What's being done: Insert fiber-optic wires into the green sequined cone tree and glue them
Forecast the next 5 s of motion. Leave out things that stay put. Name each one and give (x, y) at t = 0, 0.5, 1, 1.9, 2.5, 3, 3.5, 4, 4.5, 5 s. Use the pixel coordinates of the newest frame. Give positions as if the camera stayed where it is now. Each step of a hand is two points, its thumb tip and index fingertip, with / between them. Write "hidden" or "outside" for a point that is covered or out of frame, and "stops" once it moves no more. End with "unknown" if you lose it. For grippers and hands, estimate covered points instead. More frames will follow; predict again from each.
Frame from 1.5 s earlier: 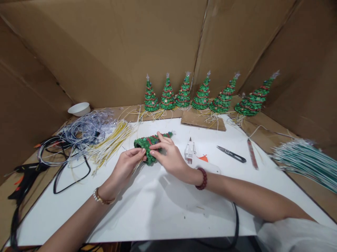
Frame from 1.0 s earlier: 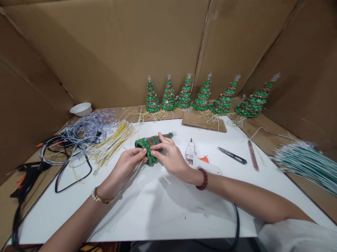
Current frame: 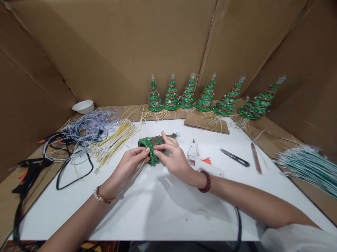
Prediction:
left hand: (152, 150)/(151, 156) (151, 150)/(152, 154) (151, 149)/(151, 154) (150, 150)/(151, 155) (152, 150)/(152, 155) (151, 150)/(152, 155) (152, 150)/(150, 157) (152, 150)/(151, 157) (151, 150)/(151, 156) (133, 141)/(134, 144)

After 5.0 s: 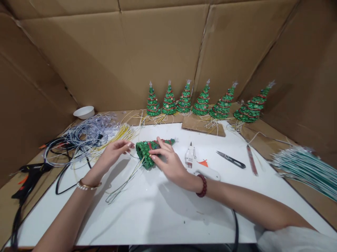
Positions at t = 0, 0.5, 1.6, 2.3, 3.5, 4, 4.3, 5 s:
thin yellow-white fiber-optic wire: hidden hidden (109, 147) (142, 153) (152, 160) (153, 156) (153, 159) (151, 158)
left hand: (132, 144)/(133, 147) (118, 144)/(119, 146) (100, 132)/(98, 135) (135, 154)/(136, 155) (150, 163)/(155, 161) (146, 161)/(153, 157) (149, 163)/(154, 158) (145, 163)/(149, 159)
right hand: (152, 157)/(148, 155) (160, 146)/(157, 146) (157, 150)/(154, 143) (152, 163)/(153, 159) (156, 167)/(156, 161) (165, 158)/(163, 158) (158, 157)/(163, 161) (158, 157)/(162, 160)

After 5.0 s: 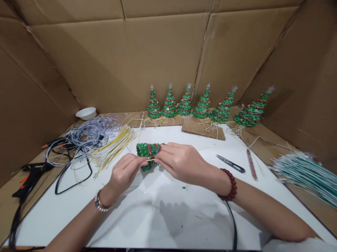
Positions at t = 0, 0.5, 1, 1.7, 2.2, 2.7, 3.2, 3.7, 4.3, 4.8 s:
green sequined cone tree: (152, 153) (152, 153) (151, 155) (156, 149) (158, 151) stops
thin yellow-white fiber-optic wire: (150, 160) (149, 160) (158, 149) (162, 146) (164, 147) (163, 151) (162, 148) (161, 150) (162, 152) (160, 154)
left hand: (144, 164)/(149, 161) (144, 161)/(147, 164) (144, 149)/(139, 163) (152, 162)/(153, 161) (154, 167)/(154, 167) (155, 166)/(156, 164) (155, 167)/(155, 159) (149, 154)/(153, 156) (157, 155)/(160, 154) (156, 155)/(157, 157)
right hand: (157, 160)/(161, 162) (159, 160)/(162, 165) (163, 150)/(162, 152) (165, 145)/(164, 148) (168, 146)/(165, 149) (168, 151)/(165, 155) (165, 149)/(164, 154) (163, 151)/(162, 154) (165, 154)/(164, 158) (161, 153)/(160, 157)

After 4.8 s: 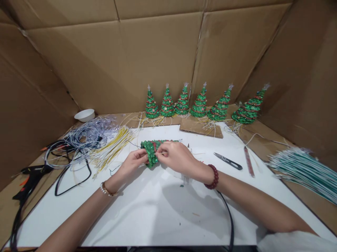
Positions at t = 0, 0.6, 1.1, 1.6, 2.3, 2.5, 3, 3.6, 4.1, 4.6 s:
thin yellow-white fiber-optic wire: (157, 153) (158, 153) (158, 153) (160, 156) (160, 151) (164, 149) (159, 152) (155, 154) stops
left hand: (153, 155)/(155, 157) (156, 157)/(156, 154) (155, 156)/(153, 160) (153, 158)/(157, 160) (149, 156)/(147, 161) stops
right hand: (158, 153)/(157, 157) (159, 153)/(158, 153) (161, 152)/(163, 153) (163, 154)/(168, 156) (165, 151)/(171, 154) (174, 144)/(176, 147) (158, 149)/(167, 156) (157, 152)/(159, 156) (159, 151)/(165, 159) (158, 153)/(162, 156)

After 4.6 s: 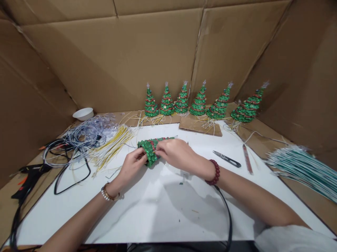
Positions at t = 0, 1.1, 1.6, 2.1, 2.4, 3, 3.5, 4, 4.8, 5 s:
white hot glue gun: (189, 170) (189, 170) (189, 170) (189, 170) (189, 170) (189, 170) (189, 170) (188, 163) (168, 173) (167, 172)
right hand: (158, 152)/(161, 154) (152, 149)/(155, 148) (153, 145)/(157, 147) (152, 146)/(157, 148) (153, 146)/(158, 150) (153, 150)/(156, 152) (169, 155)/(183, 154) (198, 164)/(198, 165) (179, 166)/(179, 172) (180, 165)/(180, 171)

